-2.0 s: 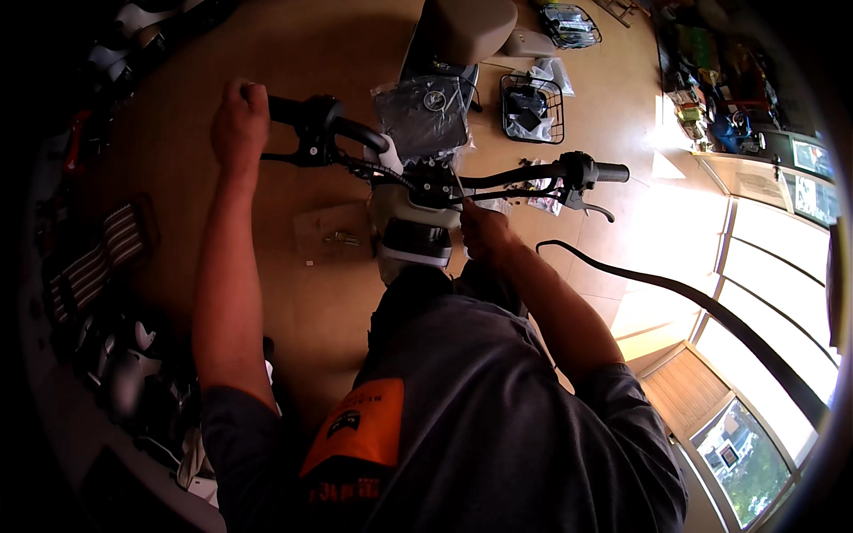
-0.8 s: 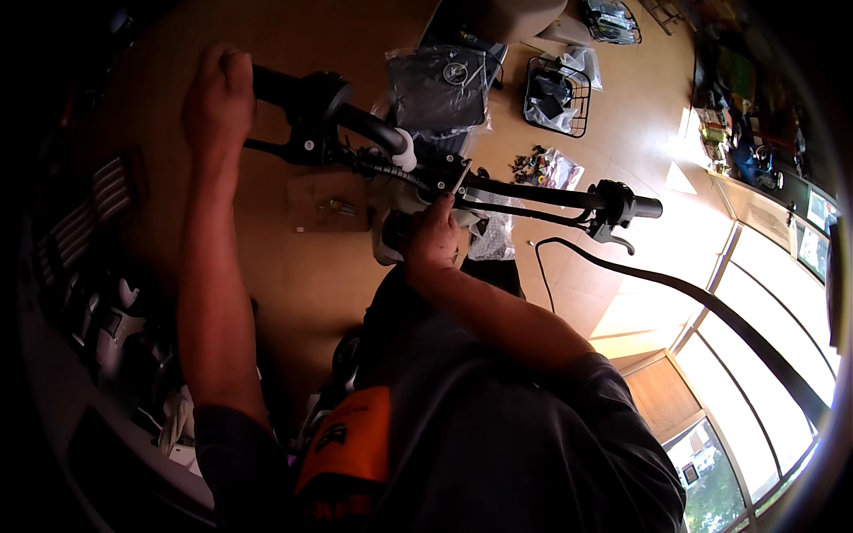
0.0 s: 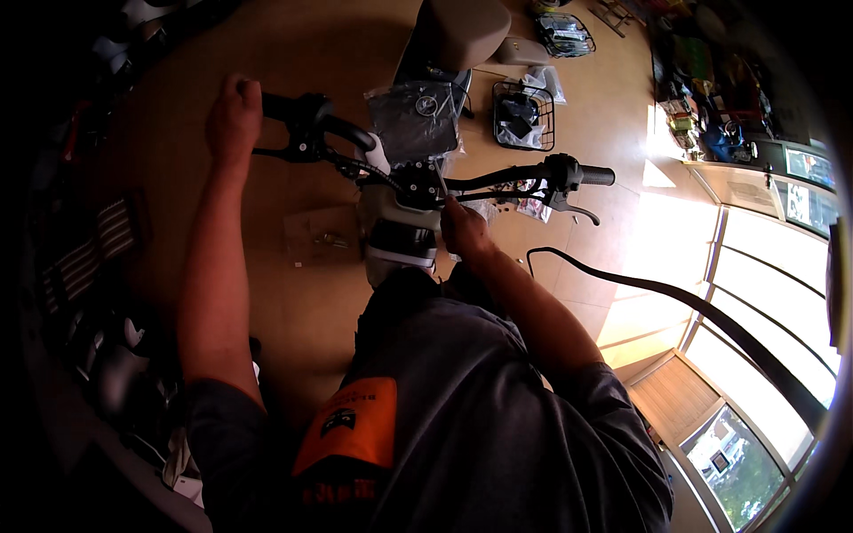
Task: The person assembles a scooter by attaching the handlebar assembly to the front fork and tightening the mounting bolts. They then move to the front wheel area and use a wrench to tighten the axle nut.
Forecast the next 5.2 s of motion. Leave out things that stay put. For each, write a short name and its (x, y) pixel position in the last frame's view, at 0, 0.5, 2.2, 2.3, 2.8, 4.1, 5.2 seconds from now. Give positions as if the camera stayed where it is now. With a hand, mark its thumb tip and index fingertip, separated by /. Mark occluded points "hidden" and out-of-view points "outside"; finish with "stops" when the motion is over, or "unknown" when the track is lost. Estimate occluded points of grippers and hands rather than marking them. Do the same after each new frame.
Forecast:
silver hex key: (441, 181) (444, 182) (448, 181) (448, 181) (439, 181) (431, 215) (434, 199)
right hand: (448, 197)/(453, 222) (450, 199)/(457, 222) (456, 195)/(463, 220) (457, 195)/(466, 219) (438, 197)/(436, 224) (446, 224)/(457, 246) (452, 210)/(451, 220)

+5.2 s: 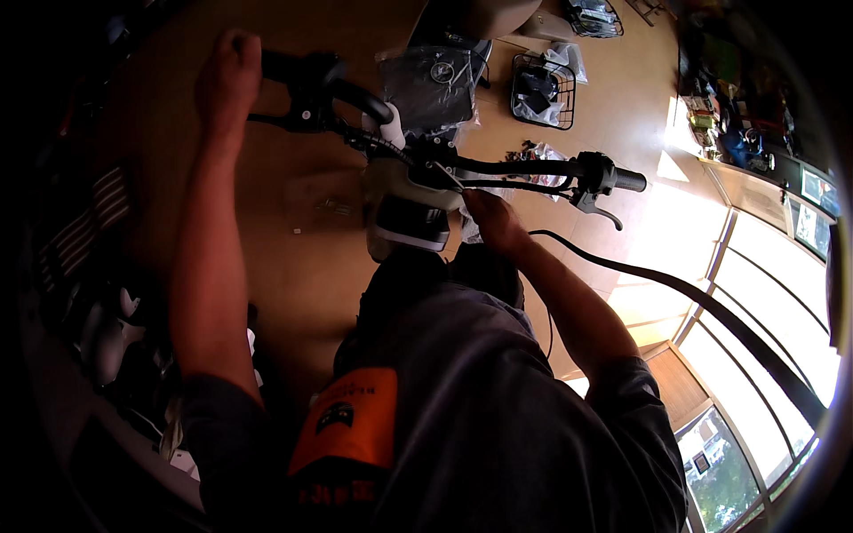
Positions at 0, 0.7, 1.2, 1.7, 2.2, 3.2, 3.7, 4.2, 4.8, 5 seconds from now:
silver hex key: (450, 177) (437, 183) (428, 180) (446, 172) (452, 174) (446, 176) (444, 178) (435, 176) (461, 155) (462, 155)
right hand: (470, 193)/(467, 201) (420, 208)/(402, 212) (416, 207)/(408, 224) (459, 199)/(457, 195) (464, 197)/(467, 195) (454, 191)/(451, 209) (446, 194)/(443, 218) (431, 191)/(407, 205) (455, 188)/(456, 178) (457, 177)/(451, 185)

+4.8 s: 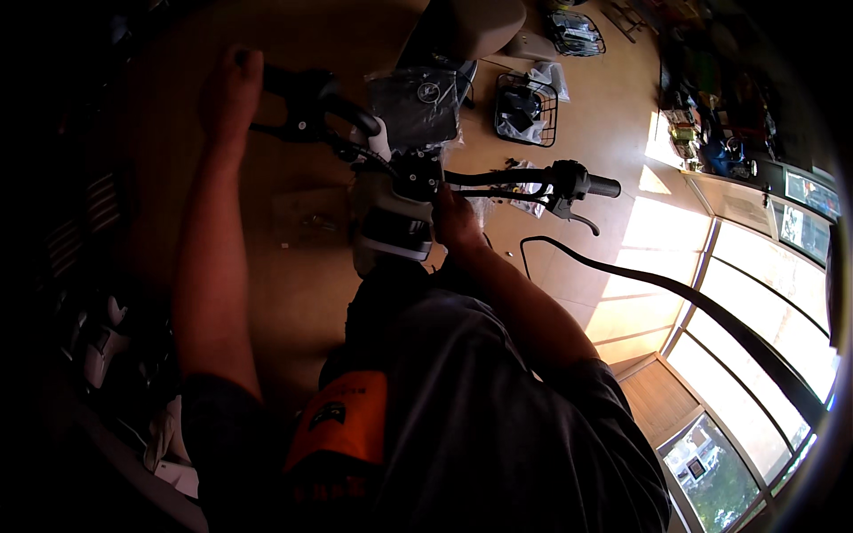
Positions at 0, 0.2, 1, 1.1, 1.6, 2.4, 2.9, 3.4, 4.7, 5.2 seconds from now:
silver hex key: (441, 171) (442, 170) (428, 167) (427, 170) (443, 172) (431, 172) (421, 172) (413, 181) (435, 169) (445, 180)
left hand: (252, 50)/(242, 46) (253, 51)/(247, 50) (253, 52)/(244, 58) (250, 55)/(242, 59) (250, 54)/(240, 49) (244, 59)/(238, 60) (242, 60)/(241, 61) (243, 65)/(236, 67) (253, 51)/(246, 52) (258, 48)/(251, 48)
right hand: (436, 202)/(437, 193) (437, 191)/(432, 199) (409, 182)/(396, 191) (406, 184)/(398, 199) (446, 182)/(454, 207) (426, 183)/(423, 210) (410, 180)/(400, 202) (380, 186)/(358, 187) (411, 201)/(411, 204) (436, 219)/(439, 215)

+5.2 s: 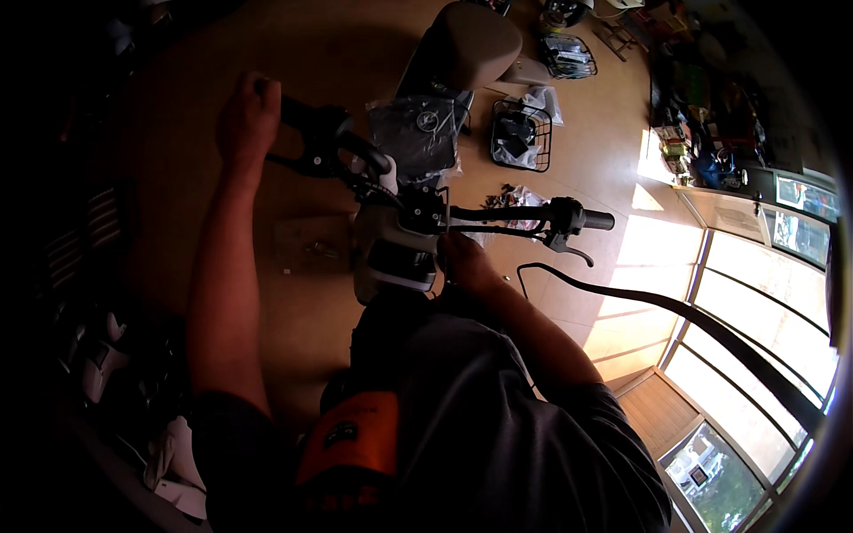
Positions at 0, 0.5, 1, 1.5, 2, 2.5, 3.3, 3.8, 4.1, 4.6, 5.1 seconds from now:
silver hex key: (448, 212) (446, 216) (442, 210) (439, 207) (436, 199) (442, 203) (416, 201) (439, 201) (440, 205) (440, 204) (432, 202)
right hand: (440, 250)/(442, 246) (445, 255)/(446, 247) (434, 228)/(426, 243) (431, 224)/(412, 228) (436, 218)/(431, 233) (437, 224)/(436, 232) (398, 209)/(379, 215) (443, 215)/(445, 241) (445, 218)/(447, 244) (432, 231)/(440, 237) (416, 219)/(402, 233)

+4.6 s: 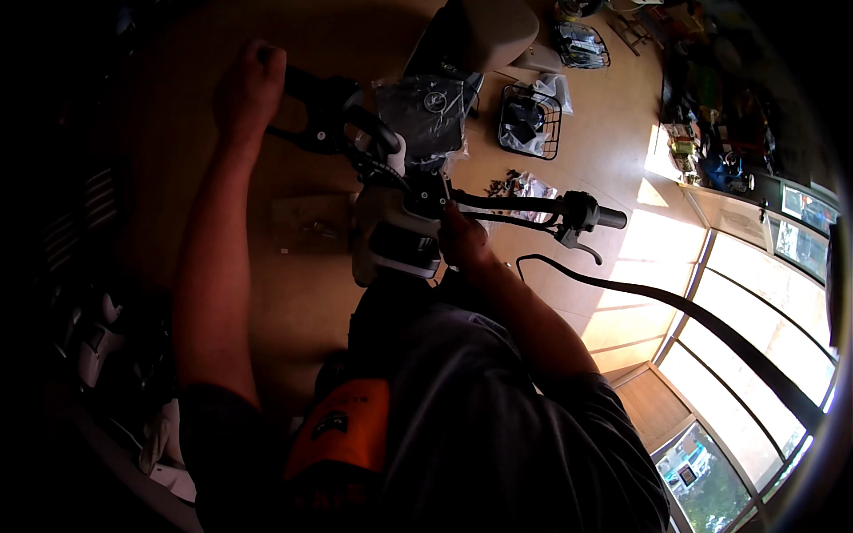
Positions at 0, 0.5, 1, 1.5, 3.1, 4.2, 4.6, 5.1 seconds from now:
silver hex key: (448, 189) (440, 187) (430, 182) hidden (435, 187) (451, 191) (450, 190) (443, 192)
right hand: (438, 217)/(446, 224) (423, 204)/(407, 218) (416, 194)/(389, 200) (400, 198)/(384, 205) (419, 207)/(410, 219) (447, 202)/(442, 245) (442, 210)/(443, 234) (410, 217)/(407, 213)

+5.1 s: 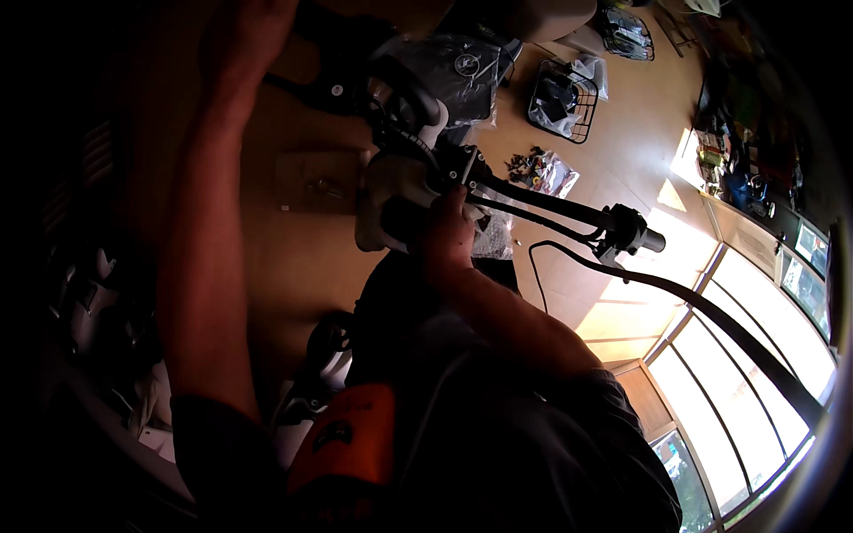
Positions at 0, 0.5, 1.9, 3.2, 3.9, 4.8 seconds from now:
silver hex key: (468, 171) (475, 162) (484, 196) (454, 180) (476, 190) (480, 198)
black scooter handlebar assembly: (456, 165) (452, 165) (454, 169) (402, 138) (440, 160) (449, 173)
right hand: (428, 196)/(423, 189) (456, 193)/(446, 209) (499, 217)/(492, 238) (456, 219)/(458, 199) (480, 223)/(482, 221) (490, 224)/(491, 222)

